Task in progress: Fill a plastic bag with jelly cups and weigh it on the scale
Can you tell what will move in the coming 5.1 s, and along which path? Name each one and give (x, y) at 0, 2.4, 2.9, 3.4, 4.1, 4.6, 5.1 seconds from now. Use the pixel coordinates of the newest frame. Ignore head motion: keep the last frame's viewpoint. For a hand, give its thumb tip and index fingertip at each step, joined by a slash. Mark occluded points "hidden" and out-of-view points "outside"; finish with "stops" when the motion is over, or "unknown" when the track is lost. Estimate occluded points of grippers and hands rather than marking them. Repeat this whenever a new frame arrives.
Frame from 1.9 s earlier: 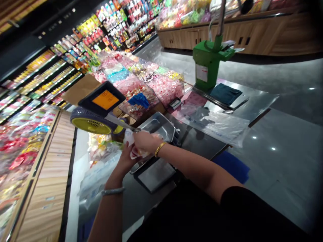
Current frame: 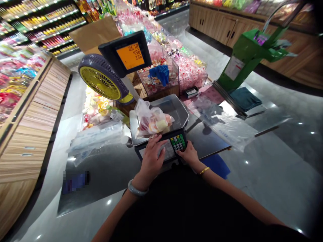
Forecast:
filled plastic bag of mixed jelly cups: (153, 121) (154, 121) (149, 121) (148, 142) (166, 158) (163, 207) outside
left hand: (163, 149)/(167, 141) (149, 110)/(131, 103) (134, 103)/(136, 106) (113, 116)/(118, 118) (137, 140)/(139, 142) (152, 196)/(142, 184) outside
right hand: (177, 150)/(185, 141) (176, 117)/(174, 116) (178, 122)/(174, 118) (181, 136)/(176, 131) (197, 148)/(191, 140) (150, 194)/(148, 190) outside

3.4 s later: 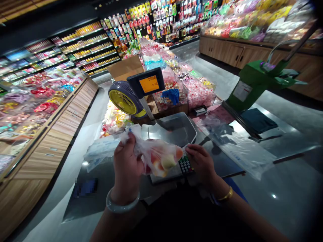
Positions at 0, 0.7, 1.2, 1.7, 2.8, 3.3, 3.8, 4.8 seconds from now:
filled plastic bag of mixed jelly cups: (158, 157) (171, 173) (167, 228) outside hidden hidden hidden hidden
left hand: (134, 133)/(137, 134) (150, 155)/(151, 157) (158, 209)/(151, 196) outside unknown
right hand: (188, 154)/(184, 149) (204, 169)/(197, 159) (156, 208)/(154, 204) outside unknown

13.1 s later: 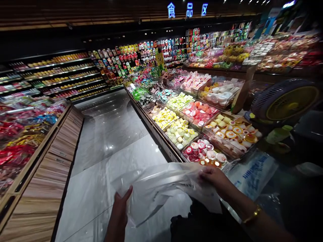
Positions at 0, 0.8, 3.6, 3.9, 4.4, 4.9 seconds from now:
clear plastic bag with blue print: (164, 188) (163, 147) (131, 126) (140, 124) (148, 124) (145, 128)
right hand: (198, 173)/(200, 177) (159, 142)/(160, 147) (153, 119)/(152, 119) (148, 120)/(145, 120) (150, 121)/(151, 120) (150, 124)/(152, 127)

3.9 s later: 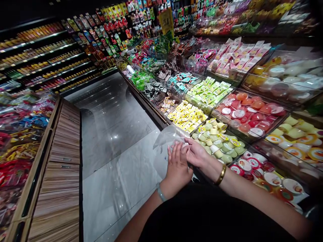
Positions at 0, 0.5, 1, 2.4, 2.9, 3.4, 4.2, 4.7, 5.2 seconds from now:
clear plastic bag with blue print: (171, 148) (181, 145) (179, 152) (185, 151) (202, 153) (218, 145) (232, 131) (223, 130) (215, 135)
yellow jelly cup: hidden hidden hidden hidden hidden hidden (252, 106) (213, 142) (214, 133)
left hand: (188, 164)/(189, 147) (177, 157)/(178, 161) (187, 152)/(181, 153) (177, 140)/(182, 145) (183, 130)/(193, 129) (198, 128)/(204, 127) (197, 119)/(203, 118) (203, 123)/(208, 127) (199, 126)/(207, 128)
right hand: (181, 139)/(177, 138) (185, 140)/(183, 134) (184, 143)/(187, 147) (181, 155)/(182, 157) (200, 152)/(196, 148) (229, 126)/(224, 123) (257, 112)/(253, 112) (216, 141)/(217, 142) (214, 134)/(216, 137)

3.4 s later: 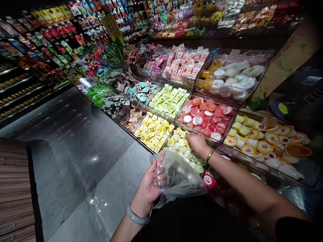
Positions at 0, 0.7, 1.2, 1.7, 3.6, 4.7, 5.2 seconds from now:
clear plastic bag with blue print: (179, 176) (190, 155) (180, 158) (177, 159) (180, 159) stops
yellow jelly cup: hidden (203, 121) (178, 167) (177, 156) hidden hidden hidden
yellow jelly cup: hidden hidden hidden hidden hidden (179, 156) (179, 149)
left hand: (156, 159)/(163, 154) (153, 146)/(160, 143) (158, 153)/(164, 159) (160, 151)/(169, 150) stops
right hand: (192, 138)/(188, 135) (208, 128)/(205, 128) (180, 164)/(181, 166) (178, 154)/(181, 156) (185, 141)/(180, 139) (185, 155)/(181, 155) unknown

